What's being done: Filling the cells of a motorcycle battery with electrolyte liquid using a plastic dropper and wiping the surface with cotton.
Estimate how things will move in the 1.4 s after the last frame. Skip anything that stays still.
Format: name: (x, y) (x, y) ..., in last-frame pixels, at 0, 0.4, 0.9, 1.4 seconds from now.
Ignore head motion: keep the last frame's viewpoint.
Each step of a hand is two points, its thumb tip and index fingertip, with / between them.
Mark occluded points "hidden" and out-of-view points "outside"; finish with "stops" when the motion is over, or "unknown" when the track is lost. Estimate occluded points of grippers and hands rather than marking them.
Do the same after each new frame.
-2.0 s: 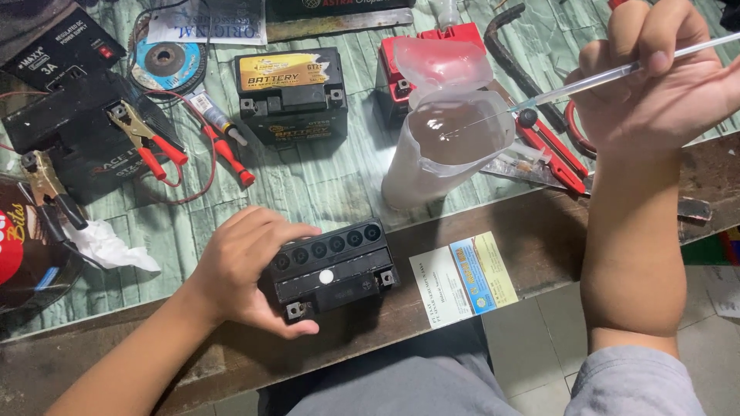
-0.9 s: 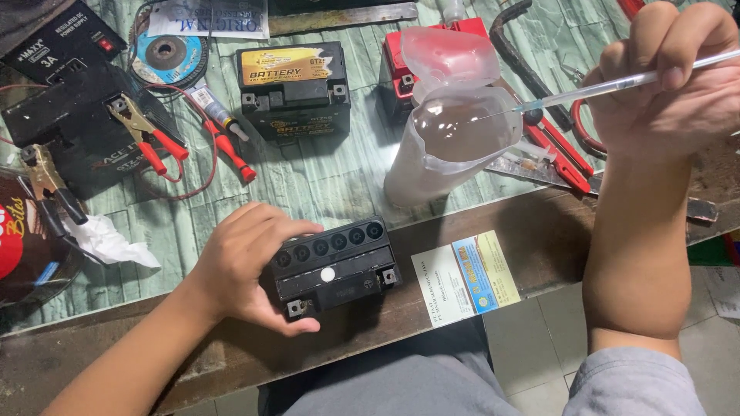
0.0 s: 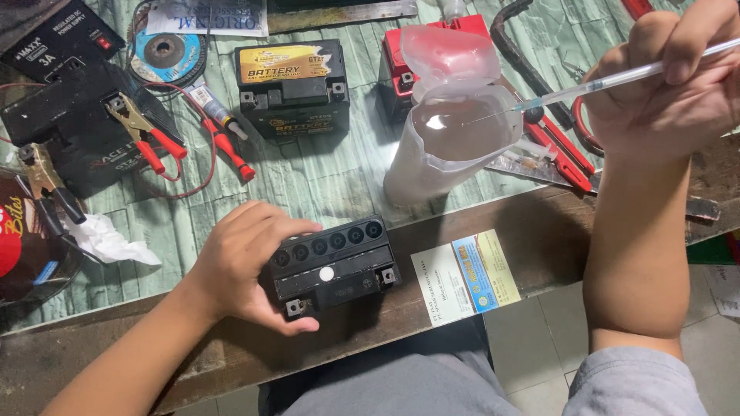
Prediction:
right hand: outside/(679, 68) outside/(683, 68) (738, 40)/(678, 73) (729, 23)/(676, 69)

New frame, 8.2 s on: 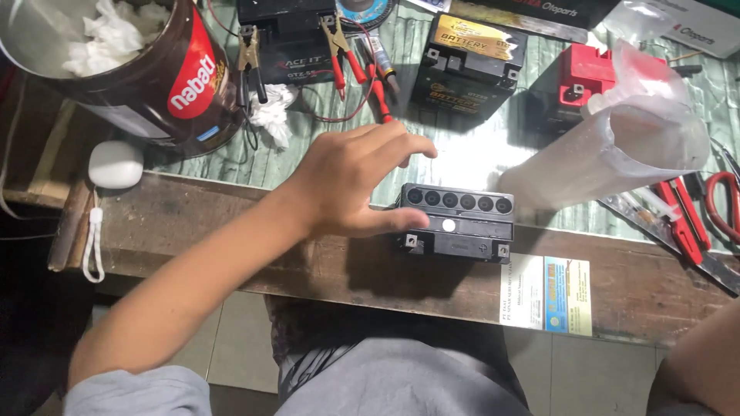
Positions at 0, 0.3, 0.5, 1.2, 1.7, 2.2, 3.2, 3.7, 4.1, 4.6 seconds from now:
clear plastic syringe dropper: hidden (648, 141) (504, 162) (468, 159) (442, 170) (437, 176) (456, 199) (451, 186) (447, 177) (457, 172)
left hand: (422, 222)/(428, 159) (401, 252)/(429, 178) (395, 244)/(426, 174) (399, 169)/(411, 162) (410, 194)/(414, 169) (412, 199)/(416, 173) (431, 196)/(432, 188) stops

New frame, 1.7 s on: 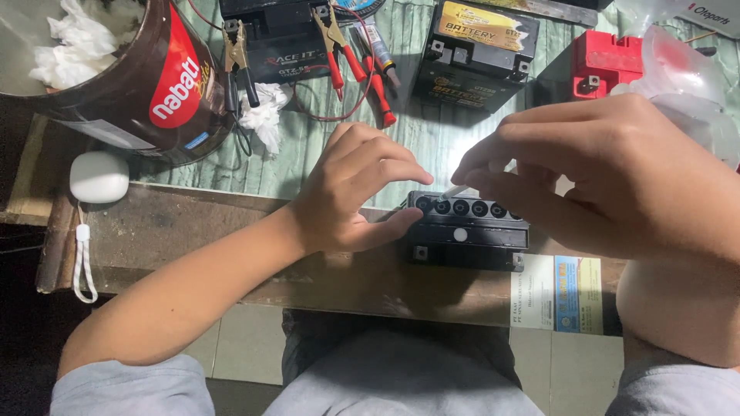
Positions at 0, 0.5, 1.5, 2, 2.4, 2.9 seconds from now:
clear plastic syringe dropper: (458, 191) (451, 196) (470, 216) (464, 201) (459, 191) (473, 191)
left hand: (421, 213)/(424, 183) (423, 217)/(426, 186) (441, 209)/(443, 203) stops
right hand: (486, 182)/(466, 182) (482, 193)/(465, 188) (466, 235)/(457, 223) (469, 187)/(485, 202) (471, 178)/(478, 169) (470, 172)/(506, 184)

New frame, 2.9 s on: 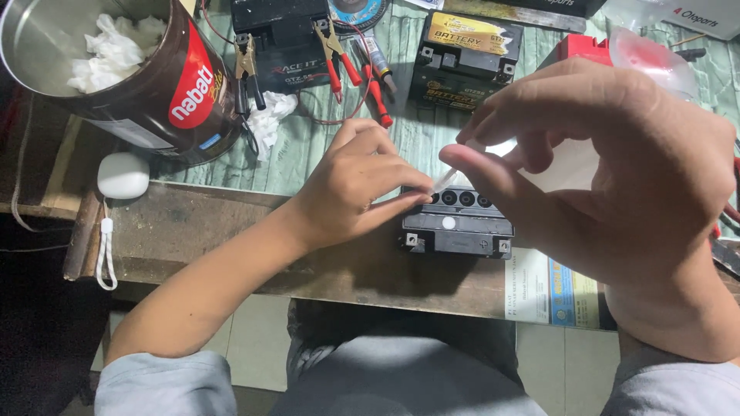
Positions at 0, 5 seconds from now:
left hand: (429, 196)/(429, 188) outside
right hand: (438, 148)/(471, 158) (518, 276)/(523, 266)

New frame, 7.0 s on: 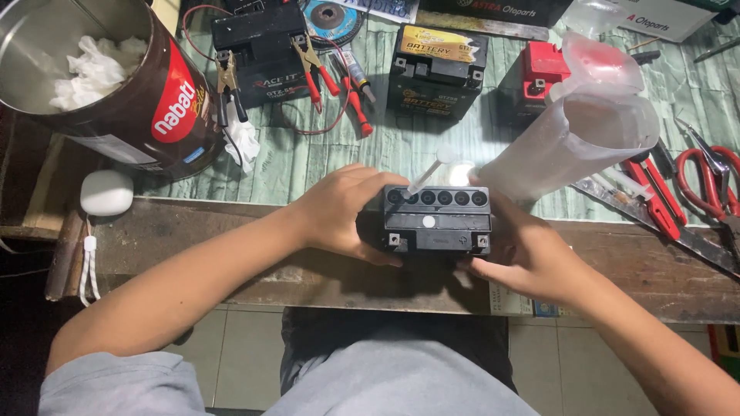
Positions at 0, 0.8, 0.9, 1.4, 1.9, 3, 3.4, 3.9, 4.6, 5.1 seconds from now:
right hand: (470, 268)/(471, 187) (444, 263)/(445, 184) stops

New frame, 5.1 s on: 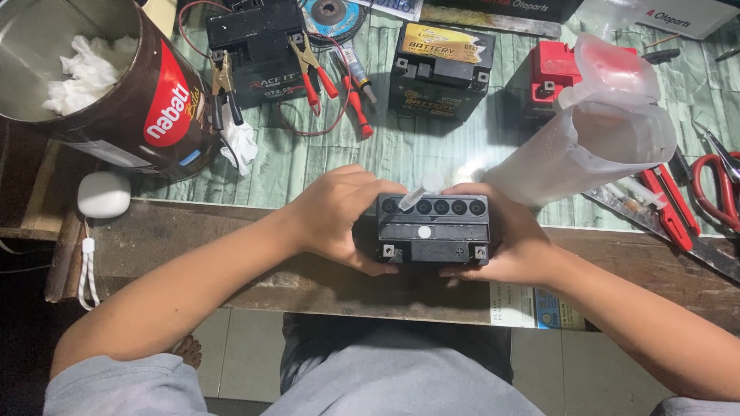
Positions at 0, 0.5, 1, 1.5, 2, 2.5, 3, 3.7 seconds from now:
right hand: (444, 274)/(445, 189) (447, 272)/(447, 188) (448, 267)/(447, 187) (445, 271)/(446, 188) (446, 271)/(445, 189) (446, 271)/(445, 188) (446, 272)/(446, 188) (455, 290)/(483, 228)

